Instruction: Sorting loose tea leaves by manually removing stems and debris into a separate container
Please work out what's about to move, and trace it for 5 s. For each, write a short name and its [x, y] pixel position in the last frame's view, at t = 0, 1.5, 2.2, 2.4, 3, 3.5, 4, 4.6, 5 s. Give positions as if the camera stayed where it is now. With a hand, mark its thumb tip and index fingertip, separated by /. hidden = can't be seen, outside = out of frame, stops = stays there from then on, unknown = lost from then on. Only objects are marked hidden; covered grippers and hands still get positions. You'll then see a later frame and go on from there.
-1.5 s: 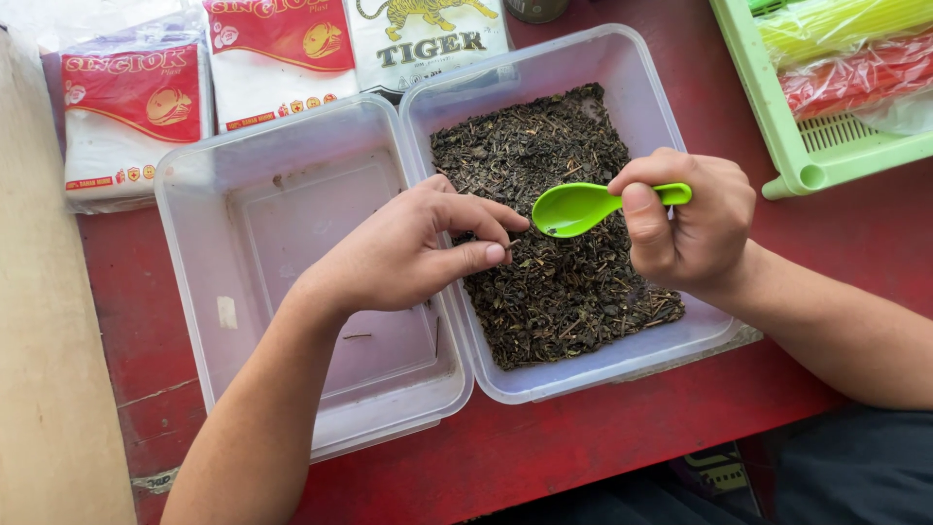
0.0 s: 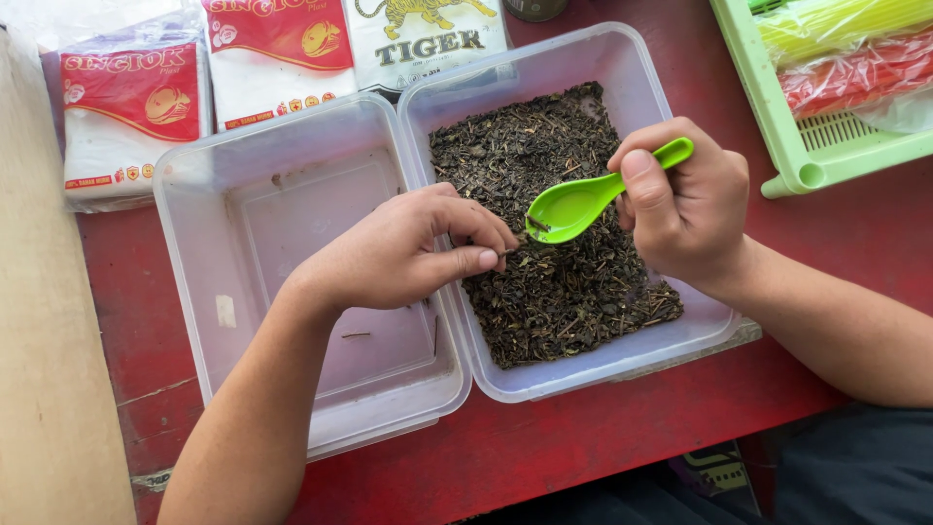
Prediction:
green plastic spoon: [598, 194] [588, 199] [587, 195] [588, 194] [597, 177] [586, 165] [586, 168] stops
left hand: [499, 258]/[505, 269] [385, 279]/[343, 299] [526, 239]/[498, 249] [516, 236]/[499, 248] [497, 223]/[503, 216] [491, 213]/[489, 208] [430, 181]/[420, 180] [398, 221]/[397, 223] [390, 226]/[398, 225]
right hand: [640, 145]/[617, 169] [622, 163]/[605, 170] [622, 159]/[598, 173] [626, 159]/[603, 173] [642, 165]/[620, 164] [620, 169]/[599, 164] [623, 164]/[601, 163] [627, 175]/[607, 173] [627, 169]/[608, 167]

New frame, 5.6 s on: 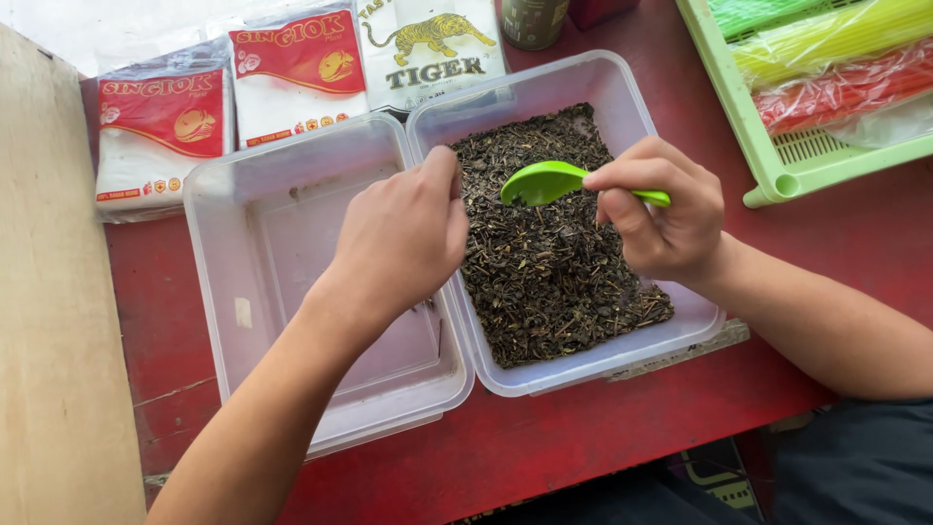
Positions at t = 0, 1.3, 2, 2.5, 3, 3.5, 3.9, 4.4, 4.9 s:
green plastic spoon: [574, 179] [609, 152] [617, 172] [599, 174] [618, 163] [601, 180] [596, 179] [590, 206] [583, 206]
left hand: [452, 205]/[448, 200] [460, 194]/[446, 194] [461, 191]/[443, 192] [465, 191]/[446, 194] [467, 192]/[448, 194] [470, 190]/[451, 196] [470, 197]/[460, 196] stops
right hand: [607, 188]/[587, 180] [611, 135]/[619, 142] [615, 134]/[623, 146] [617, 164]/[614, 164] [638, 140]/[637, 150] [629, 137]/[621, 152] [606, 195]/[602, 184] [611, 180]/[602, 188] [607, 171]/[594, 185]

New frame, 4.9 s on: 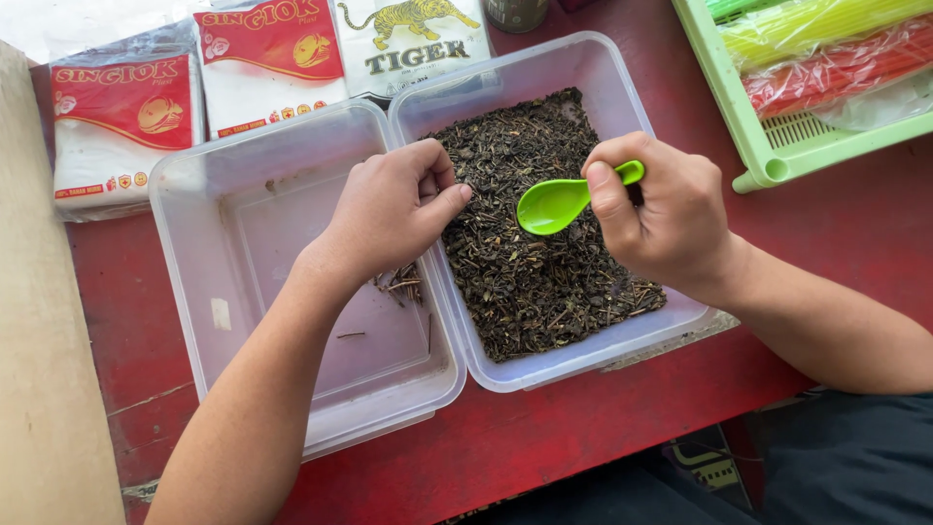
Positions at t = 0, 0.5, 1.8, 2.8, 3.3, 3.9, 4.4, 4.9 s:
green plastic spoon: [577, 195] [566, 191] [557, 183] [558, 179] [562, 175] [562, 172] [561, 184] [553, 191]
left hand: [463, 194]/[446, 194] [463, 197]/[446, 197] [484, 224]/[449, 209] [507, 221]/[454, 220] [482, 225]/[478, 232] [380, 240]/[367, 266] [437, 226]/[420, 228] [468, 210]/[458, 197]
right hand: [602, 159]/[589, 174] [597, 142]/[584, 160] [588, 144]/[575, 159] [594, 137]/[575, 152] [600, 139]/[579, 153] [598, 159]/[582, 156] [587, 177]/[571, 180] [581, 177]/[569, 185]

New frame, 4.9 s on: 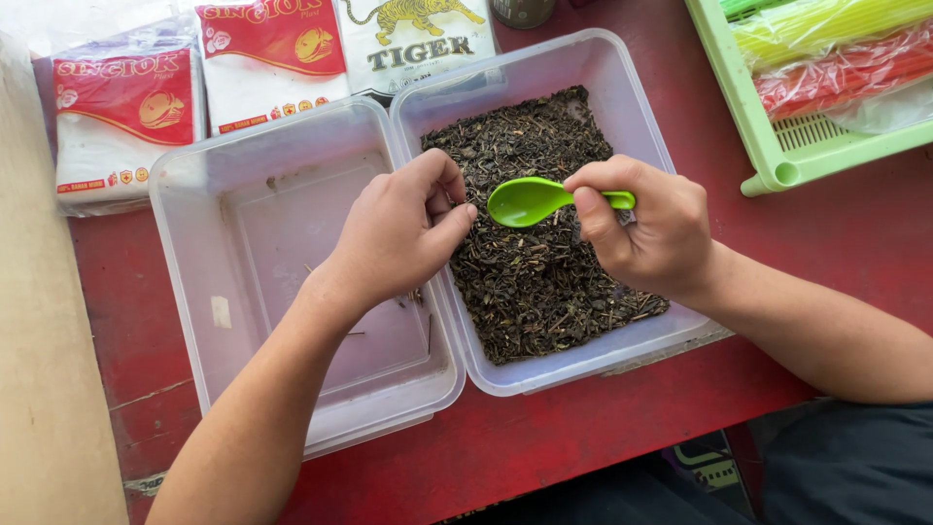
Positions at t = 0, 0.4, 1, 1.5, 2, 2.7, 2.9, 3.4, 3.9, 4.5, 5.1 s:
green plastic spoon: [554, 197] [561, 186] [554, 204] [557, 193] [560, 189] [559, 188] [575, 156] [577, 158] [570, 155] [535, 179] [609, 193]
left hand: [468, 213]/[458, 200] [477, 215]/[465, 203] [474, 220]/[466, 205] [481, 232]/[466, 209] [490, 215]/[464, 209] [479, 211]/[478, 221] [472, 203]/[463, 222] [426, 208]/[428, 226] [459, 218]/[453, 225] [458, 224]/[455, 230] [462, 224]/[461, 229]
right hand: [582, 183]/[571, 190] [597, 152]/[580, 167] [579, 187]/[565, 192] [588, 159]/[571, 174] [590, 150]/[573, 166] [597, 157]/[580, 166] [623, 164]/[605, 156] [638, 191]/[598, 159] [608, 170]/[590, 152] [562, 195]/[539, 176] [635, 173]/[611, 177]

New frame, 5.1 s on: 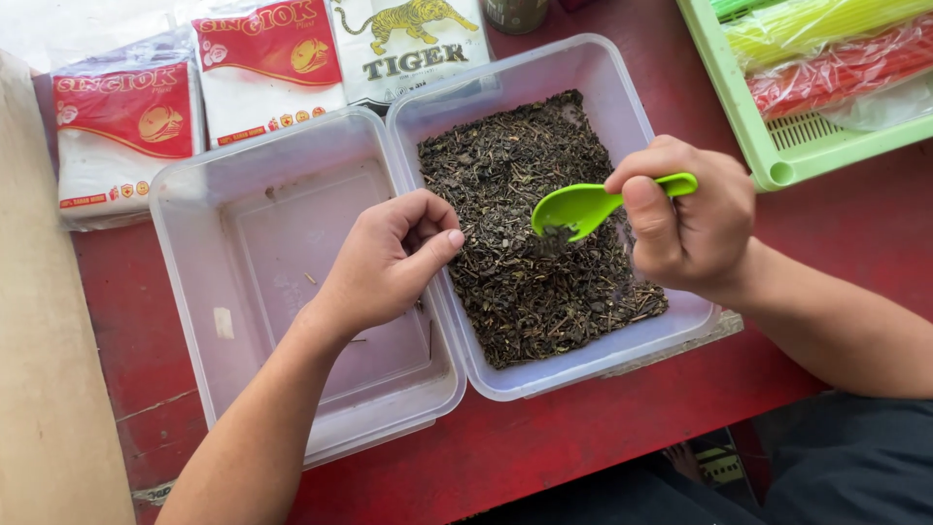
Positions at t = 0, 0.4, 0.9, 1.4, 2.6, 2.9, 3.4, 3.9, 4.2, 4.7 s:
green plastic spoon: [604, 201] [587, 223] [601, 203] [588, 218] [579, 218] [578, 210] [579, 196] [584, 193] [579, 197] [578, 184]
short brown tea stem: hidden hidden hidden hidden [533, 256] [524, 248] [522, 231] [524, 229] [519, 232] [529, 223]
left hand: [460, 233]/[459, 238] [457, 239]/[454, 245] [458, 240]/[455, 246] [456, 236]/[458, 241] [456, 231]/[455, 237] [457, 230]/[457, 238] [375, 257]/[375, 272] [352, 274]/[358, 275] [461, 243]/[441, 228] [502, 198]/[485, 209]
right hand: [629, 182]/[606, 185] [587, 177]/[585, 196] [608, 179]/[612, 182] [608, 166]/[591, 191] [597, 162]/[579, 190] [606, 159]/[586, 186] [617, 150]/[591, 172] [623, 146]/[599, 168] [615, 151]/[594, 173] [614, 142]/[594, 161]

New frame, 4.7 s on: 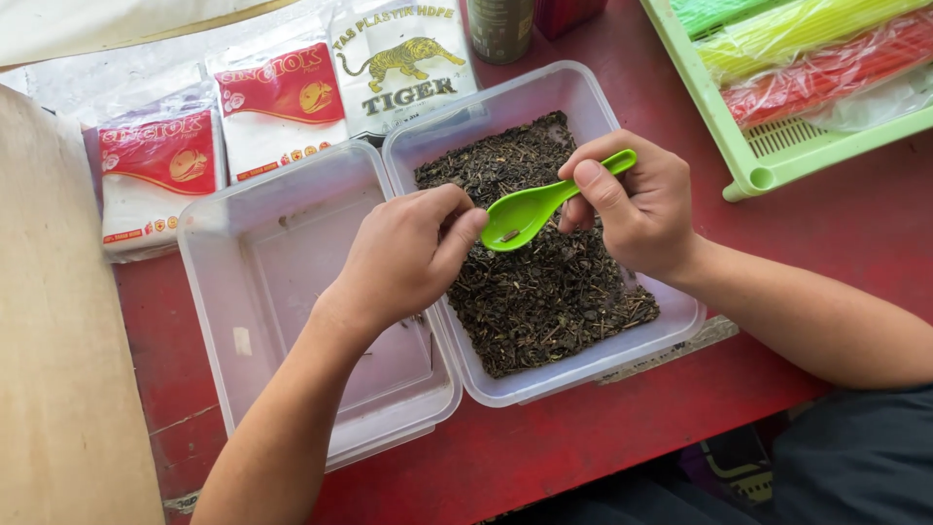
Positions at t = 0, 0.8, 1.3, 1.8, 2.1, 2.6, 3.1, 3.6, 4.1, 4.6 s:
green plastic spoon: [551, 198] [558, 176] [550, 156] [549, 159] [550, 159] [550, 162] [543, 184] [536, 195] [542, 184] [536, 193]
left hand: [482, 215]/[470, 225] [474, 227]/[467, 234] [437, 211]/[445, 211] [403, 237]/[415, 238] [395, 249]/[411, 243] [385, 272]/[382, 269] [450, 216]/[436, 219] [456, 224]/[443, 229] [478, 222]/[449, 229] [489, 228]/[453, 243]
right hand: [580, 159]/[565, 177] [598, 157]/[577, 162] [592, 158]/[566, 155] [592, 161]/[568, 158] [594, 159]/[570, 158] [596, 158]/[571, 156] [571, 185]/[553, 179] [563, 181]/[546, 187] [578, 153]/[555, 164] [567, 168]/[547, 176]

